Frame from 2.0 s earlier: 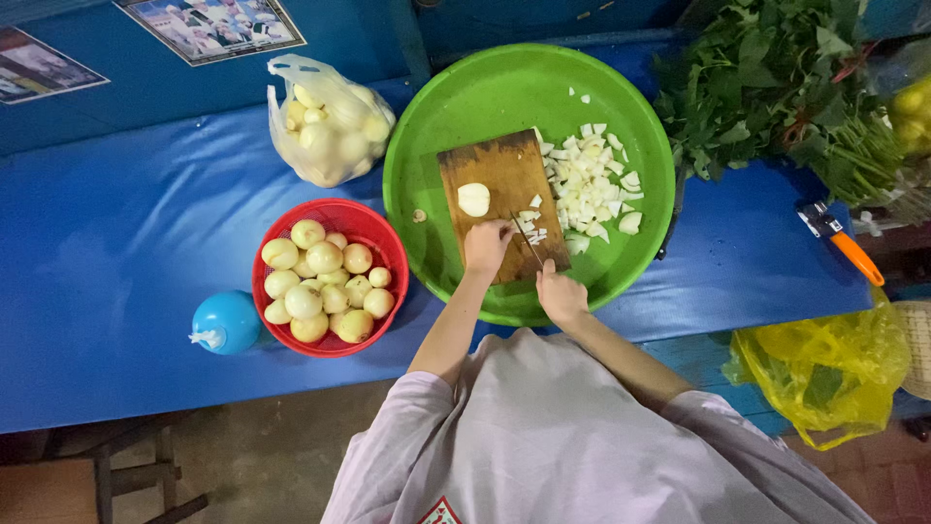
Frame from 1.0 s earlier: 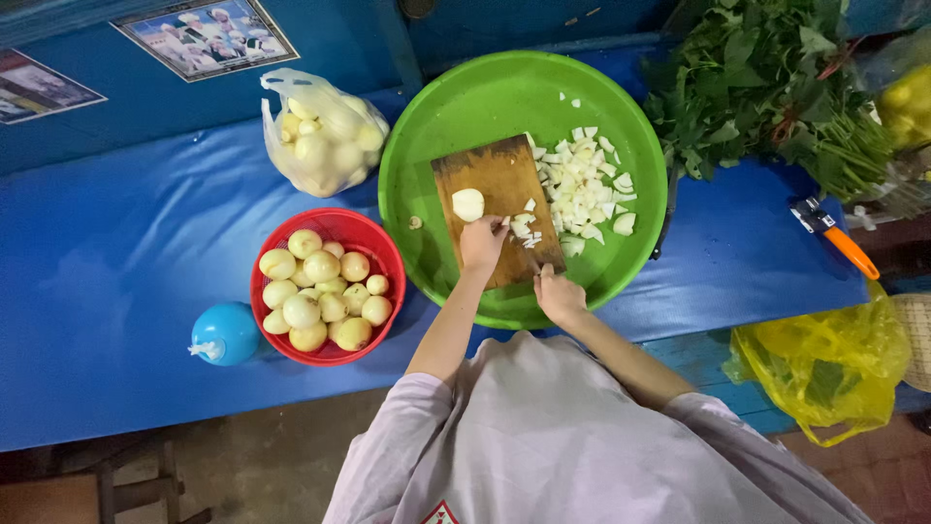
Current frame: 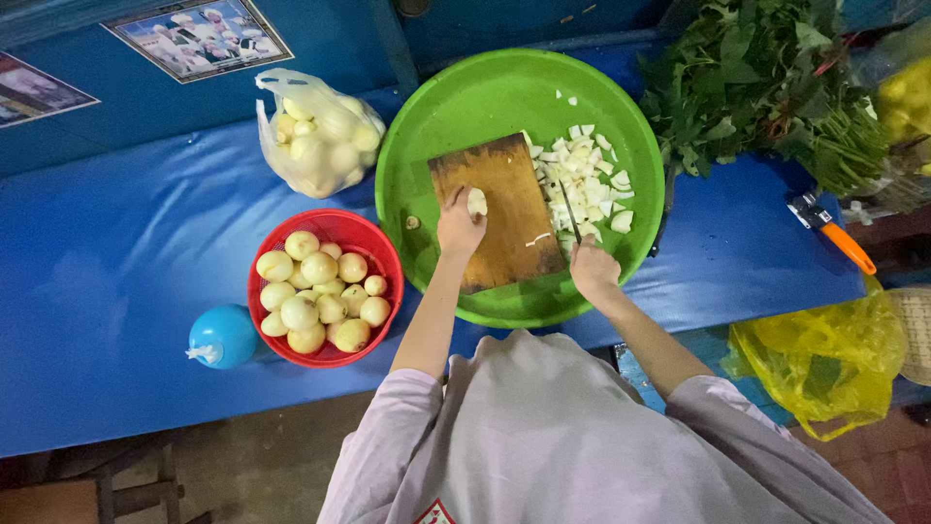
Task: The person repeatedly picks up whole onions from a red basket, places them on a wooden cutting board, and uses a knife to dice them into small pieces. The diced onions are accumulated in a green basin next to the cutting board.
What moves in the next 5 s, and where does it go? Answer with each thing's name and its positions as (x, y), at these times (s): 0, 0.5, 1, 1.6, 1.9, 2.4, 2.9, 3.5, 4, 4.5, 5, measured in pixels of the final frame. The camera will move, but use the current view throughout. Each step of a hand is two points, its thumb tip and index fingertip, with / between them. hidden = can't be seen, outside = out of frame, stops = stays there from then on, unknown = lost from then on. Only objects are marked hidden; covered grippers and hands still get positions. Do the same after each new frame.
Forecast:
kitchen knife: (572, 218) (565, 264) (542, 232) (539, 240) (529, 240) (529, 240) (522, 235) (513, 215) (522, 242) (547, 250) (519, 233)
peeled onion half: (476, 202) (477, 202) (500, 208) (498, 227) (498, 222) (504, 220) stops
left hand: (478, 216)/(468, 187) (482, 219)/(468, 188) (500, 226)/(489, 192) (503, 250)/(487, 227) (504, 234)/(493, 215) stops
right hand: (573, 243)/(587, 245) (575, 283)/(588, 286) (545, 252)/(559, 244) (543, 259)/(555, 256) (538, 261)/(545, 255) (536, 260)/(542, 257) (527, 256)/(538, 252) (520, 244)/(527, 241) (529, 267)/(539, 264) (558, 279)/(572, 279) (527, 259)/(537, 258)

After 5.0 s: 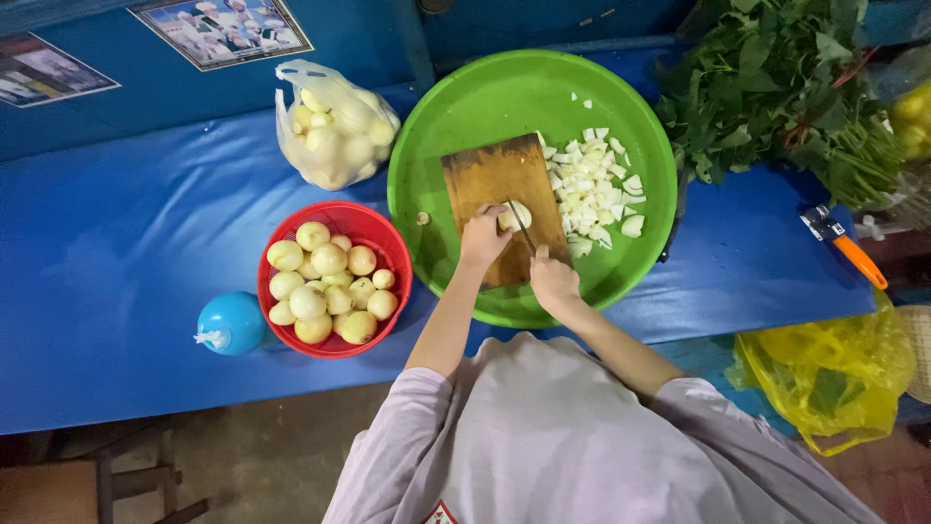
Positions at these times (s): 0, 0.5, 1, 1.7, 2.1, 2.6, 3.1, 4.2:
kitchen knife: (525, 233) (524, 232) (519, 228) (518, 240) (534, 259) (532, 258) (531, 262) (555, 243)
left hand: (510, 231)/(505, 209) (510, 230)/(505, 211) (511, 231)/(505, 213) (507, 229)/(500, 210) (500, 224)/(499, 203) (507, 226)/(500, 200) (495, 224)/(499, 202) (491, 224)/(483, 196)
right hand: (533, 259)/(543, 259) (528, 262)/(538, 257) (529, 254)/(532, 251) (524, 263)/(533, 262) (552, 294)/(562, 294) (545, 283)/(555, 284) (544, 288)/(555, 288) (556, 267)/(570, 260)

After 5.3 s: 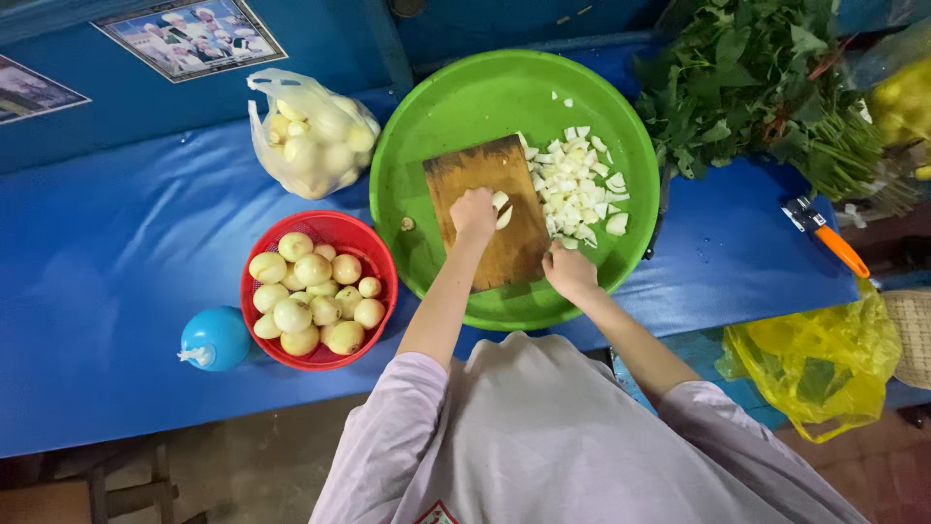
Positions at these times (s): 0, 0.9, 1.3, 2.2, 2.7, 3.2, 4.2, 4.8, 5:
kitchen knife: (544, 233) (534, 233) (534, 239) (529, 236) (530, 231) (522, 227) (527, 241) (547, 247) (520, 232)
peeled onion half: (498, 201) (470, 209) stops
left hand: (490, 207)/(488, 201) (507, 227)/(507, 220) (508, 227)/(507, 208) (506, 232)/(508, 218) (506, 231)/(507, 216) (506, 231)/(508, 219) (505, 229)/(505, 217) (501, 226)/(499, 209) (502, 222)/(500, 211)
right hand: (546, 255)/(555, 252) (542, 256)/(552, 257) (541, 258)/(552, 257) (534, 257)/(546, 258) (538, 253)/(550, 255) (530, 255)/(542, 254) (535, 268)/(547, 269) (556, 267)/(569, 267) (526, 254)/(539, 255)

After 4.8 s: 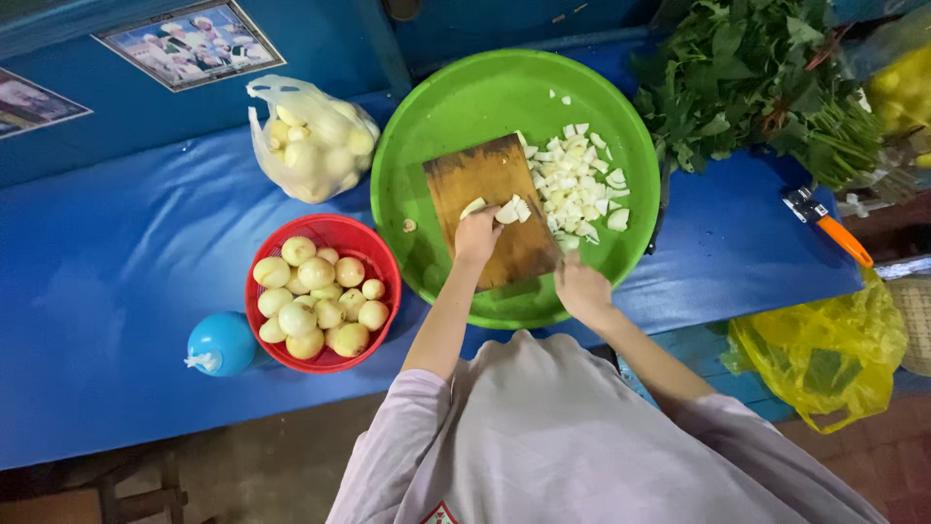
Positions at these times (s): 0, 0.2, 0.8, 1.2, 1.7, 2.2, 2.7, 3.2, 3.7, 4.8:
kitchen knife: (550, 246) (523, 232) (519, 233) (516, 231) (517, 234) (538, 267) (521, 238) (554, 211) (507, 253) (544, 235)
thin onion wedge: hidden hidden hidden hidden hidden hidden (492, 239) (490, 243) (480, 256) (514, 219)
left hand: (503, 226)/(501, 209) (505, 222)/(502, 212) (504, 223)/(502, 214) (504, 227)/(500, 217) (504, 226)/(495, 225) (508, 227)/(500, 215) (496, 252)/(487, 228) (488, 253)/(487, 243) (474, 268)/(472, 256) (504, 227)/(504, 224)
right hand: (560, 266)/(573, 266) (530, 254)/(542, 254) (529, 259)/(538, 256) (532, 262)/(536, 254) (526, 263)/(536, 261) (549, 295)/(562, 293) (535, 265)/(545, 259) (566, 243)/(579, 236) (529, 281)/(537, 278) (549, 256)/(558, 258)

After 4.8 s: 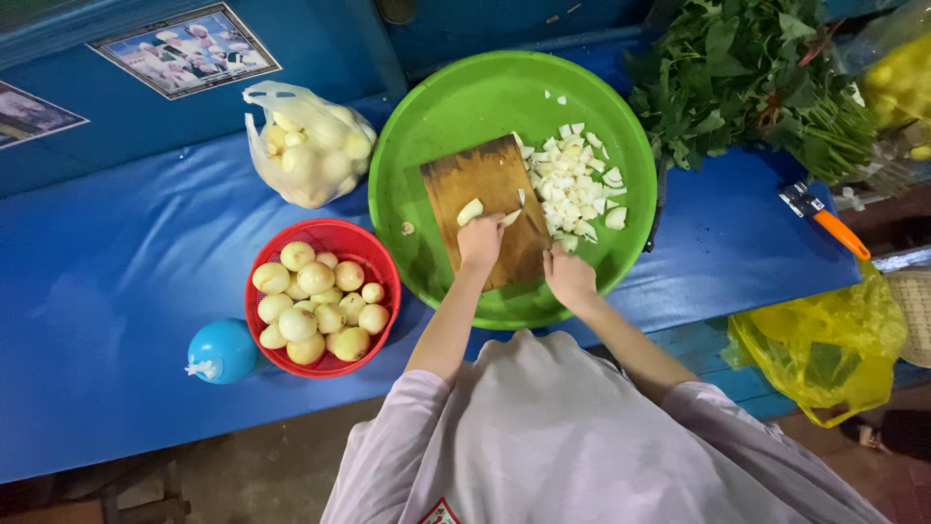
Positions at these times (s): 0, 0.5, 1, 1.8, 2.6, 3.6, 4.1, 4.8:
kitchen knife: (541, 233) (535, 236) (528, 241) (541, 254) (529, 238) (541, 266) (529, 255) (547, 229)
left hand: (501, 225)/(501, 222) (504, 220)/(504, 220) (506, 222)/(504, 224) (504, 221)/(506, 219) (505, 222)/(504, 219) (502, 220)/(500, 215) (498, 217)/(497, 215) (500, 212)/(499, 195)
right hand: (546, 253)/(555, 255) (544, 258)/(554, 258) (534, 266)/(544, 263) (552, 282)/(563, 280) (539, 266)/(551, 267) (554, 293)/(565, 294) (547, 283)/(559, 286) (555, 251)/(567, 255)

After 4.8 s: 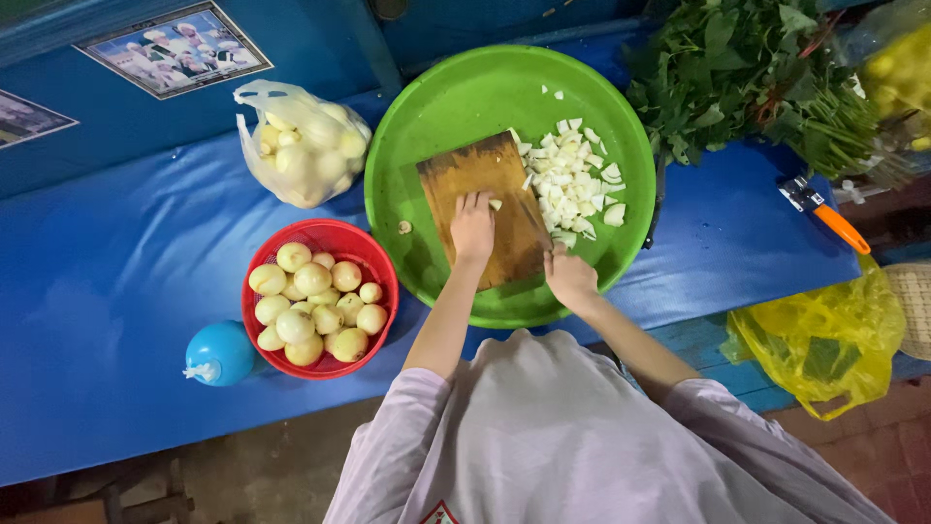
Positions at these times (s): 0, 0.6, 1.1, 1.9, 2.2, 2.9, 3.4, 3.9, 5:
kitchen knife: (538, 230) (517, 242) (559, 206) (521, 234) (520, 233) (510, 225) (526, 251) (506, 229) (501, 233)
peeled onion half: (471, 205) (470, 211) (478, 210) (493, 217) stops
left hand: (490, 214)/(489, 198) (472, 216)/(459, 193) (482, 222)/(473, 205) (490, 227)/(486, 212) (490, 222)/(488, 210) (489, 220)/(489, 212) (486, 219)/(487, 207) (487, 220)/(480, 207) (485, 223)/(480, 212)
right hand: (547, 253)/(560, 256) (533, 269)/(543, 268) (567, 233)/(583, 232) (532, 258)/(540, 255) (531, 252)/(539, 253) (517, 249)/(529, 249) (542, 283)/(555, 282) (516, 255)/(529, 254) (509, 257)/(520, 256)

